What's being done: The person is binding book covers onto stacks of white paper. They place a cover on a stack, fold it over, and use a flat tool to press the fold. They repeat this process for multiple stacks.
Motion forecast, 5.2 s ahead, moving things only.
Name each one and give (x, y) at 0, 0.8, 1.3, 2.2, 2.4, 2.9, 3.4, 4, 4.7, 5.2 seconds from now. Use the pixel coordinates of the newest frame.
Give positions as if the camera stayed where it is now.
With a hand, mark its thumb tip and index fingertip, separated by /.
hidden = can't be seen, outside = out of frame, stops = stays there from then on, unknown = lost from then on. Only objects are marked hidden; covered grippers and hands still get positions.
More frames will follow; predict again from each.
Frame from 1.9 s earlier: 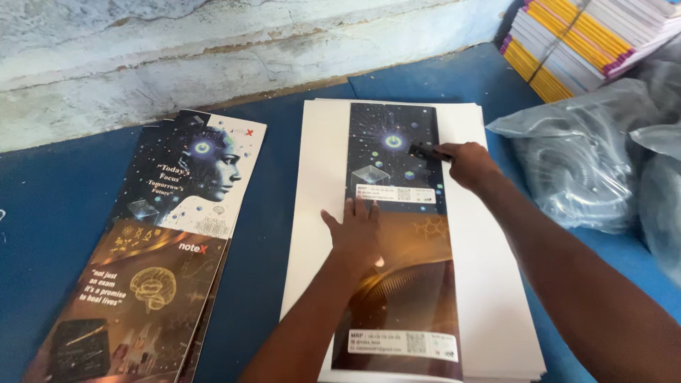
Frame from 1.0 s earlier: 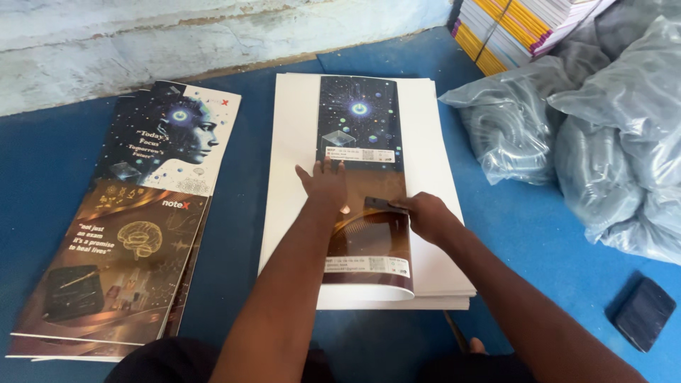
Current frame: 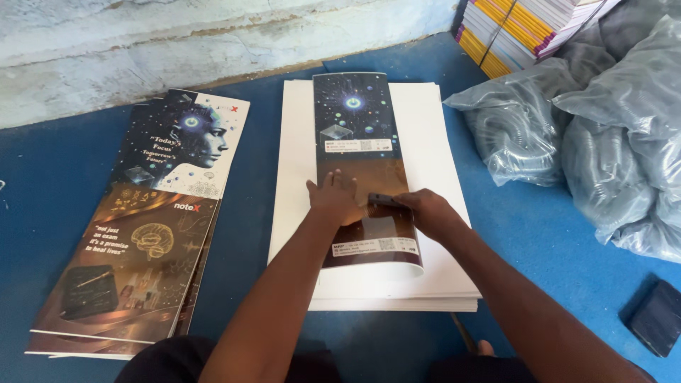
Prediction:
dark flat folding tool: (389, 202) (386, 213) (393, 263) (476, 208) (501, 207) (503, 224) stops
printed notebook cover sheet: (362, 170) (359, 160) (359, 163) (359, 163) (361, 167) (360, 168) (356, 164) (330, 135) (206, 165) (173, 193)
left hand: (367, 211)/(353, 177) (353, 201)/(350, 168) (351, 201)/(351, 165) (354, 205)/(349, 168) (353, 211)/(347, 174) (349, 211)/(343, 187) (404, 201)/(363, 180) (340, 163)/(343, 129) (157, 189)/(160, 163) (96, 223)/(103, 187)
right hand: (407, 206)/(394, 197) (415, 219)/(391, 211) (419, 262)/(397, 252) (477, 226)/(470, 209) (497, 227)/(495, 210) (421, 225)/(431, 213) (391, 235)/(387, 211) (404, 235)/(397, 208) (410, 226)/(413, 206) (438, 222)/(473, 210)

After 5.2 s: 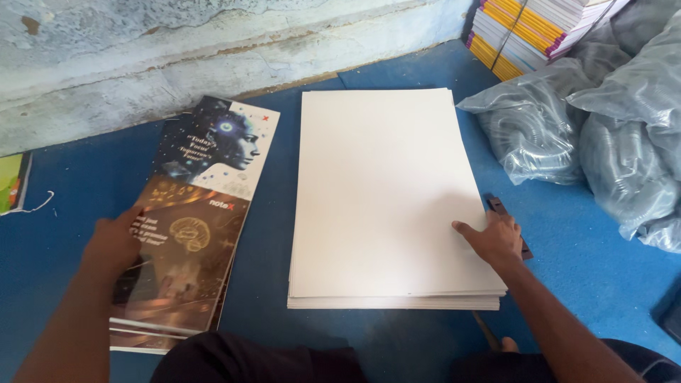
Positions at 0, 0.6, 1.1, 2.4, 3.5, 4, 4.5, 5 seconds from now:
printed notebook cover sheet: (202, 207) (191, 210) stops
printed notebook cover sheet: (387, 186) (387, 186) (393, 177) (422, 181) (409, 166) (403, 171) (396, 179) (395, 181)
left hand: (133, 238)/(139, 205) (212, 218)/(201, 209) (295, 201)/(286, 202) (361, 209)/(348, 187) (377, 186)/(369, 195) (370, 193)/(351, 189) (363, 197)/(342, 189) (361, 198)/(343, 190)
right hand: (453, 228)/(488, 216) (459, 226)/(493, 209) (490, 210)/(488, 205) (468, 177)/(483, 161) (401, 189)/(401, 177) (409, 173)/(424, 146) (394, 181)/(408, 151) (392, 183)/(406, 154)

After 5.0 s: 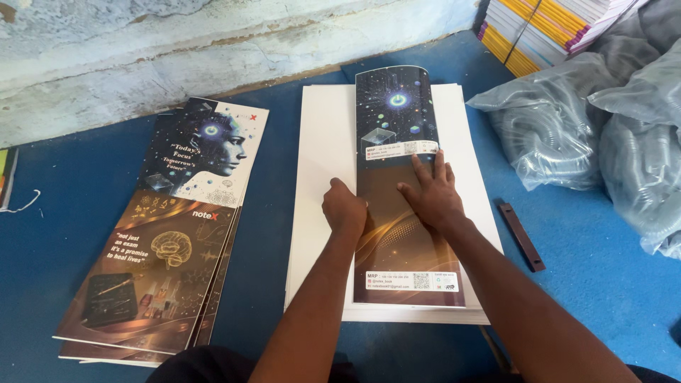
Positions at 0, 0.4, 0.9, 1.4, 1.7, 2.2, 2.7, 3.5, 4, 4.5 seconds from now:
dark flat folding tool: (520, 235) (520, 235) (520, 235) (520, 235) (520, 235) (520, 235) (526, 238) (513, 196) (413, 190) (415, 142)
printed notebook cover sheet: (402, 184) (401, 185) (401, 186) (400, 189) (403, 182) (400, 182) (394, 182) (389, 176) stops
left hand: (365, 202)/(346, 193) (366, 200)/(346, 191) (368, 206)/(363, 195) (385, 217)/(373, 192) (385, 222)/(375, 186) (383, 222)/(383, 178) (376, 222)/(379, 178) (369, 216)/(376, 169) stops
right hand: (398, 187)/(415, 155) (397, 188)/(413, 157) (395, 188)/(411, 159) (395, 192)/(413, 159) (398, 193)/(417, 159) (403, 193)/(416, 159) (505, 211)/(516, 196) (507, 203)/(518, 188) (440, 204)/(411, 194) (441, 164)/(418, 152)

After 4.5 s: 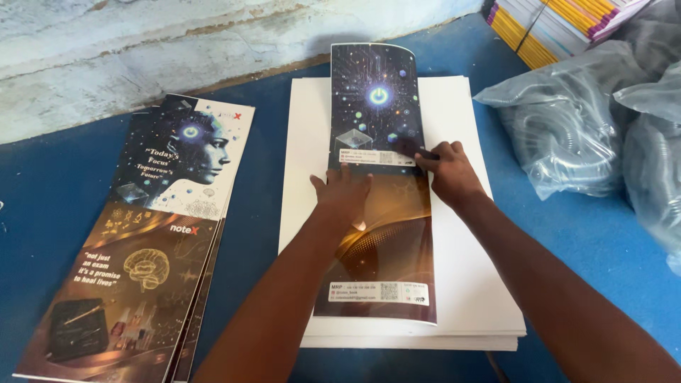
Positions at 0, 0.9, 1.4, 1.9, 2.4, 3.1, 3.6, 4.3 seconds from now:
dark flat folding tool: (411, 151) (412, 82) (408, 106) (409, 160) (407, 179) (408, 172) (419, 214) (407, 294)
left hand: (360, 231)/(370, 174) (361, 230)/(368, 176) (361, 232)/(367, 175) (361, 234)/(367, 179) (360, 225)/(360, 194) (364, 227)/(364, 185) (359, 213)/(364, 181) (363, 217)/(361, 180)
right hand: (439, 170)/(415, 158) (433, 99)/(419, 89) (436, 115)/(416, 104) (437, 170)/(415, 156) (438, 189)/(415, 175) (441, 183)/(419, 170) (448, 224)/(424, 209) (444, 298)/(412, 284)

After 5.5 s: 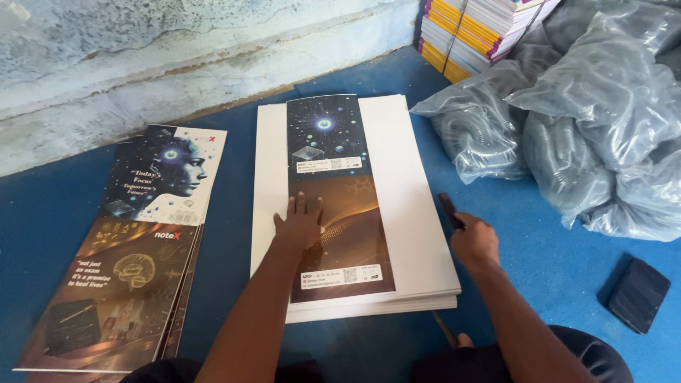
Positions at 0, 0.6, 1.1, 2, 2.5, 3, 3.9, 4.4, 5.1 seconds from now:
dark flat folding tool: (452, 213) (460, 229) stops
printed notebook cover sheet: (335, 191) (336, 192) (331, 194) (289, 163) (194, 196) (137, 229) (142, 233) stops
printed notebook cover sheet: (408, 191) (408, 191) (408, 191) (408, 191) (408, 191) (408, 191) (408, 191) (341, 195) (354, 195)
left hand: (322, 228)/(319, 198) (323, 234)/(318, 209) (354, 220)/(340, 207) (301, 182)/(297, 157) (153, 204)/(157, 170) (85, 253)/(89, 225) (251, 231)/(240, 229) (256, 235)/(247, 227) (273, 246)/(266, 227)
right hand: (462, 229)/(457, 213) (399, 233)/(404, 223) (377, 252)/(385, 225) (395, 224)/(373, 223) (392, 234)/(405, 221) (406, 240)/(442, 230) (399, 241)/(426, 219) (406, 233)/(424, 224) (451, 223)/(456, 222)

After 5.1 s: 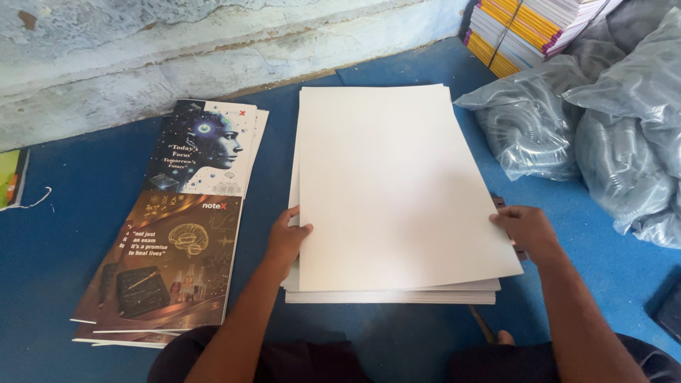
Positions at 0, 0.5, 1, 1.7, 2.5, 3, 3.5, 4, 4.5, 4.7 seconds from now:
printed notebook cover sheet: (392, 183) (424, 177) (412, 179) (406, 159) (395, 164) (395, 176) (392, 178) stops
left hand: (311, 227)/(303, 209) (340, 217)/(333, 200) (349, 214)/(344, 197) (366, 185)/(361, 200) (364, 192)/(355, 199) (361, 199)/(346, 197) (354, 198)/(342, 194) (352, 196)/(342, 196) (356, 194)/(343, 195) (354, 191)/(346, 186)
right hand: (492, 217)/(496, 216) (523, 199)/(525, 202) (455, 189)/(467, 181) (383, 209)/(383, 200) (406, 153)/(421, 128) (399, 168)/(421, 140) (392, 170)/(415, 144) stops

